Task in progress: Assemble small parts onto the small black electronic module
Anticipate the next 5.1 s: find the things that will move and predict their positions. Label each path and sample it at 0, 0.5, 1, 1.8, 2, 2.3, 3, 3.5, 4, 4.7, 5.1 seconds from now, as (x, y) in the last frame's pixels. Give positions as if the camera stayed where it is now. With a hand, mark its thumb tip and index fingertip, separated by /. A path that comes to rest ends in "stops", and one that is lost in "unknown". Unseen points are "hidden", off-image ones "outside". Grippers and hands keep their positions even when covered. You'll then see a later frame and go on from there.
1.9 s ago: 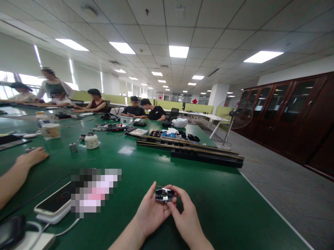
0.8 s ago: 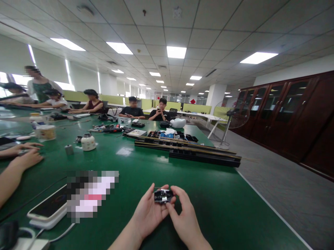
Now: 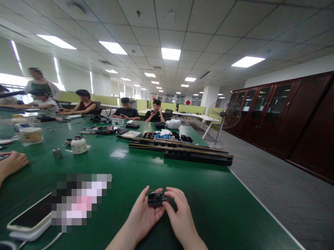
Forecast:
small dark wheel-shaped part: hidden (180, 189) (190, 185) (169, 196) (165, 199) hidden hidden hidden hidden hidden hidden
left hand: (152, 187)/(160, 190) (152, 186)/(161, 189) (150, 185)/(159, 190) (152, 186)/(161, 191) (153, 187)/(161, 192) (154, 188)/(160, 195) (154, 187)/(163, 196) (157, 191)/(157, 186) (160, 203)/(158, 186) (157, 207)/(159, 193) (155, 207)/(159, 194)
right hand: (167, 201)/(164, 196) (181, 192)/(179, 186) (190, 187)/(190, 182) (171, 200)/(169, 193) (166, 204)/(162, 198) (162, 207)/(158, 201) (165, 211)/(159, 196) (169, 204)/(166, 191) (168, 204)/(165, 193) (167, 206)/(161, 204) (167, 208)/(162, 199)

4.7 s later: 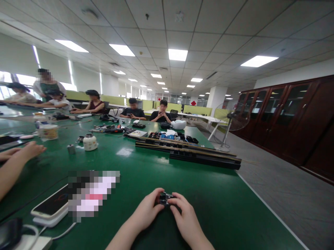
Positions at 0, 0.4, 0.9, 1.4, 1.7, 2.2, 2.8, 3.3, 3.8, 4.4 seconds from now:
small dark wheel-shaped part: hidden hidden hidden hidden hidden hidden hidden hidden (175, 194) (202, 186)
left hand: (163, 206)/(165, 192) (162, 206)/(165, 193) (160, 206)/(166, 194) (157, 210)/(164, 194) stops
right hand: (173, 205)/(167, 203) (173, 208)/(168, 198) (173, 210)/(170, 195) (173, 212)/(169, 197) (173, 211)/(169, 197) (173, 211)/(169, 197) (170, 210)/(166, 202) (169, 212)/(165, 205) (177, 198)/(175, 191) (200, 188)/(203, 182)

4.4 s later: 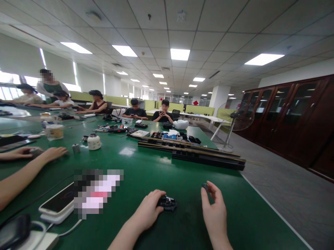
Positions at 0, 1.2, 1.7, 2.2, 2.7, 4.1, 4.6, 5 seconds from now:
left hand: (161, 209)/(167, 195) (160, 208)/(167, 197) (159, 209)/(166, 196) (160, 209)/(167, 195) (159, 207)/(166, 195) (163, 216)/(164, 192) (161, 211)/(166, 198) (159, 212)/(167, 197)
right hand: (204, 189)/(206, 183) (171, 211)/(166, 205) (171, 212)/(167, 200) (170, 208)/(166, 205) (175, 212)/(169, 196) (174, 211)/(170, 197) (175, 212)/(170, 200) (172, 214)/(168, 205)

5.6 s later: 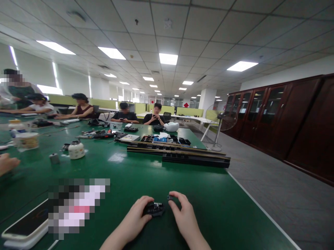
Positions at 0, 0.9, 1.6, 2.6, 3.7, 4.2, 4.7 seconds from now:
small black electronic module: (154, 209) (155, 209) (154, 209) (155, 207) (156, 203) (157, 201) (154, 205)
small dark wheel-shaped part: (171, 198) (184, 190) hidden hidden hidden hidden hidden
left hand: (147, 218)/(155, 203) (147, 217)/(155, 202) (147, 218)/(155, 202) (148, 215)/(155, 199) (157, 206)/(156, 195) (148, 193)/(156, 194) (149, 193)/(159, 193)
right hand: (172, 201)/(169, 194) (185, 193)/(183, 186) (158, 216)/(154, 213) (162, 214)/(159, 199) (163, 211)/(159, 195) (163, 211)/(160, 195) (161, 216)/(158, 200)

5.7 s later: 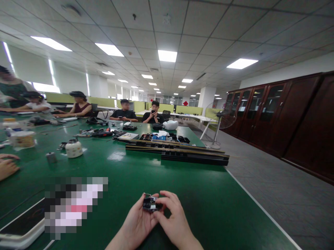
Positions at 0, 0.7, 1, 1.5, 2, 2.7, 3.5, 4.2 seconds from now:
small dark wheel-shaped part: hidden hidden hidden hidden hidden (160, 200) (181, 186) (163, 200)
left hand: (149, 194)/(157, 196) (147, 190)/(158, 195) (148, 191)/(157, 195) (148, 192)/(157, 189) (149, 194)/(156, 193) (147, 193)/(156, 192) (147, 193)/(155, 191) (147, 192)/(155, 194)
right hand: (159, 213)/(155, 203) (163, 211)/(156, 195) (162, 211)/(156, 195) (160, 208)/(155, 198) (158, 211)/(152, 203) (161, 204)/(158, 198) (182, 191)/(182, 181) (164, 204)/(162, 198)

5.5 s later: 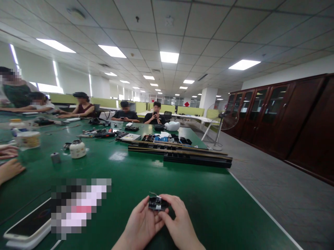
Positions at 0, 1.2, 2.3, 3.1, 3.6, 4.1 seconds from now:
left hand: (153, 197)/(161, 199) (150, 195)/(156, 187) (150, 196)/(156, 188) (153, 196)/(160, 194) stops
right hand: (166, 215)/(159, 199) (166, 210)/(163, 197) (165, 210)/(162, 198) (163, 214)/(158, 206) stops

